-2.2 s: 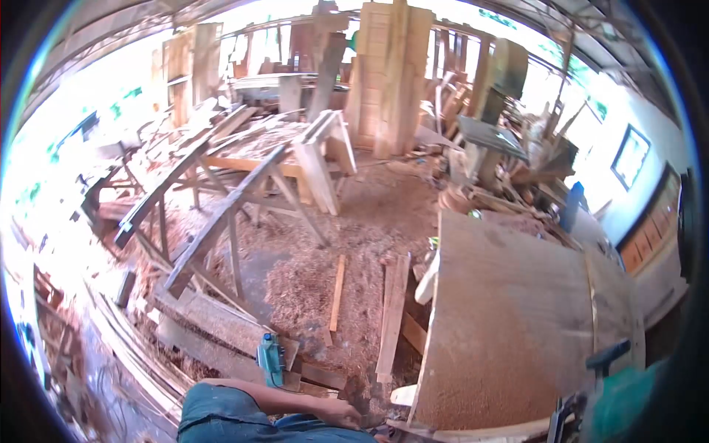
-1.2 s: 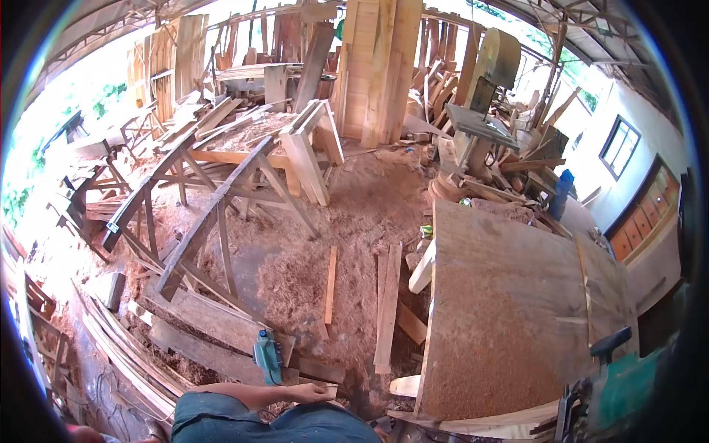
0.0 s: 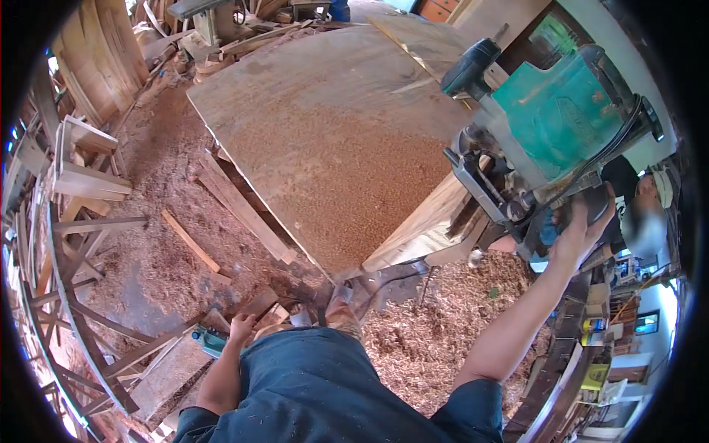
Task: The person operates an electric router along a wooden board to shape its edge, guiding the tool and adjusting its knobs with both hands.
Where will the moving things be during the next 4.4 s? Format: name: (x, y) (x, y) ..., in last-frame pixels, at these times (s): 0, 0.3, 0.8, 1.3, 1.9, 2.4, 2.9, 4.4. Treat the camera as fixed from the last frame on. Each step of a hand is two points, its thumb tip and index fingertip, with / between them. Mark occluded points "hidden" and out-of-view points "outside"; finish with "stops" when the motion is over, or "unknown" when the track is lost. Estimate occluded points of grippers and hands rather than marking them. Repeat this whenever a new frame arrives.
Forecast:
green electric plunge router: (545, 133) (548, 131) (554, 134) (544, 131) (571, 130) (575, 129) (561, 128) (547, 132)
left hand: (252, 315)/(253, 319) (260, 321)/(259, 325) (265, 314)/(265, 318) (265, 216)/(260, 220) (666, 149)/(640, 100) (666, 149)/(644, 108) (565, 14)/(526, 5) (504, 64)/(486, 62)

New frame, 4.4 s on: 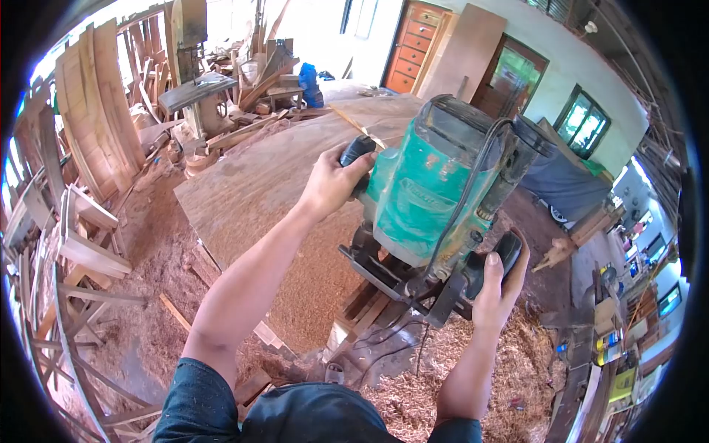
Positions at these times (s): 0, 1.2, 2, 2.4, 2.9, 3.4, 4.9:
right hand: (493, 255)/(512, 232) (512, 115)/(525, 121) (507, 112)/(531, 124) (510, 103)/(536, 125) (507, 103)/(535, 126) (547, 217)/(557, 198) (512, 262)/(488, 241)

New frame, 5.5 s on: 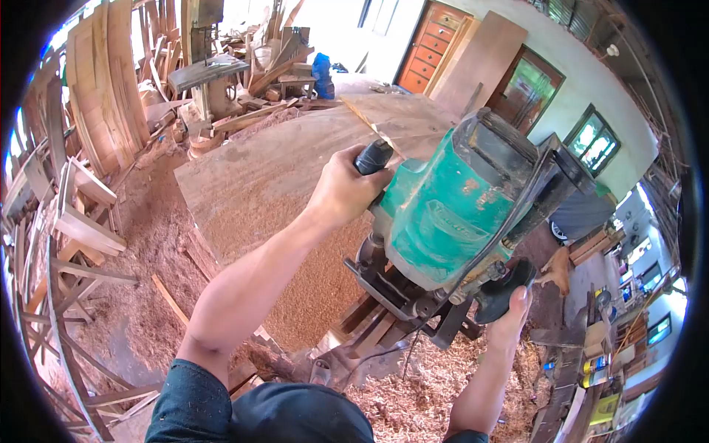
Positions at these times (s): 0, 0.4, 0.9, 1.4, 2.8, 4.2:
right hand: (522, 288)/(508, 264) (545, 283)/(536, 254) (575, 180)/(572, 140) (579, 174)/(583, 148) (569, 175)/(579, 176) (588, 147)/(566, 146)

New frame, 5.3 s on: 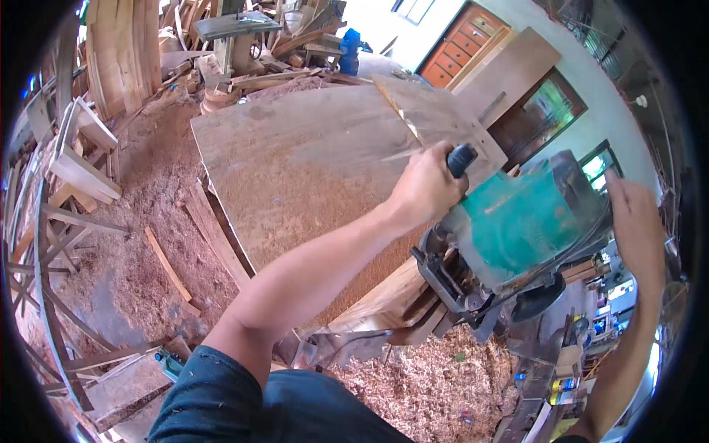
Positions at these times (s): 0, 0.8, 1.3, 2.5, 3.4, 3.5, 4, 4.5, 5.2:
green electric plunge router: (510, 230) (516, 236) (523, 237) (502, 234) (509, 240) (506, 247) (502, 253) (502, 256) (485, 276)
left hand: (463, 179)/(457, 161) (470, 178)/(459, 160) (469, 177)/(457, 162) (468, 177)/(457, 164) (460, 188)/(447, 189) (456, 189)/(443, 188) (447, 195)/(430, 197) (444, 196)/(423, 195) (436, 209)/(419, 208)
right hand: (616, 182)/(619, 186) (613, 214)/(623, 233) (622, 214)/(622, 224) (628, 248)/(614, 244) (560, 286)/(540, 288) (559, 294)/(538, 293) (554, 309)/(535, 308) (552, 313)/(535, 312) (537, 338)/(530, 326)

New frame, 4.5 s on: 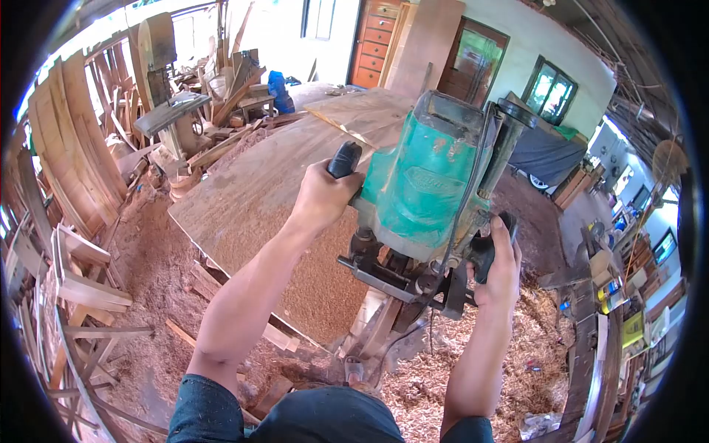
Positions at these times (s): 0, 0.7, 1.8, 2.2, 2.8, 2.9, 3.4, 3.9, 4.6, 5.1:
green electric plunge router: (427, 197) (417, 218) (413, 227) (416, 229) (420, 222) (419, 220) (416, 232) (417, 231) (425, 218) (421, 214)
left hand: (359, 177)/(348, 185) (352, 189)/(342, 194) (345, 194)/(337, 198) (346, 195)/(336, 198) (347, 189)/(338, 190) (347, 188)/(337, 190) (341, 199)/(333, 197) (341, 197)/(333, 195) (351, 188)/(342, 186) (352, 184)/(342, 182)
right hand: (498, 219)/(489, 228) (492, 245)/(495, 242) (498, 262)/(494, 252) (498, 265)/(496, 257) (481, 260)/(501, 245) (478, 260)/(505, 242) (472, 278)/(502, 247) (471, 278)/(501, 249) (476, 261)/(501, 235) (473, 261)/(488, 245)

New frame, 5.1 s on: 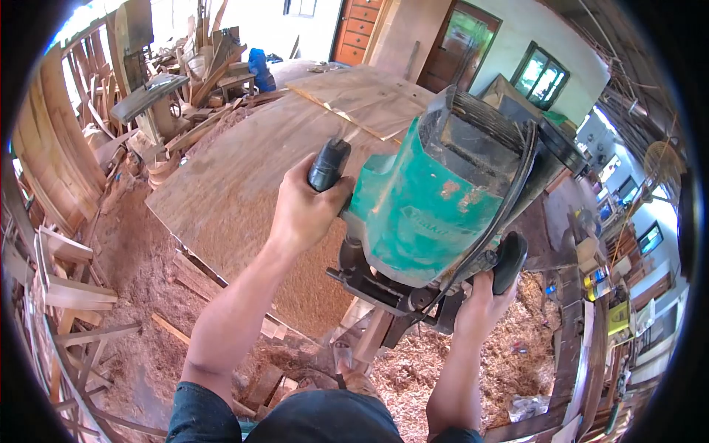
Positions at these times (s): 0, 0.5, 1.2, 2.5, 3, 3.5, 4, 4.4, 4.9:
green electric plunge router: (429, 215) (427, 208) (432, 194) (436, 180) (435, 165) (436, 159) (438, 150) (441, 142) (446, 132)
left hand: (349, 179)/(337, 175) (354, 174)/(341, 174) (352, 254)/(347, 237) (384, 232)/(382, 231) (390, 220)/(389, 220) (396, 209)/(398, 209) (401, 201)/(404, 206) (404, 190)/(404, 197) (412, 177)/(410, 187)
right hand: (483, 266)/(498, 248) (486, 255)/(504, 236) (485, 235)/(498, 226) (487, 219)/(499, 210) (486, 203)/(497, 198) (486, 194)/(495, 191) (490, 184)/(497, 183) (490, 174)/(498, 175) (492, 162)/(498, 163)

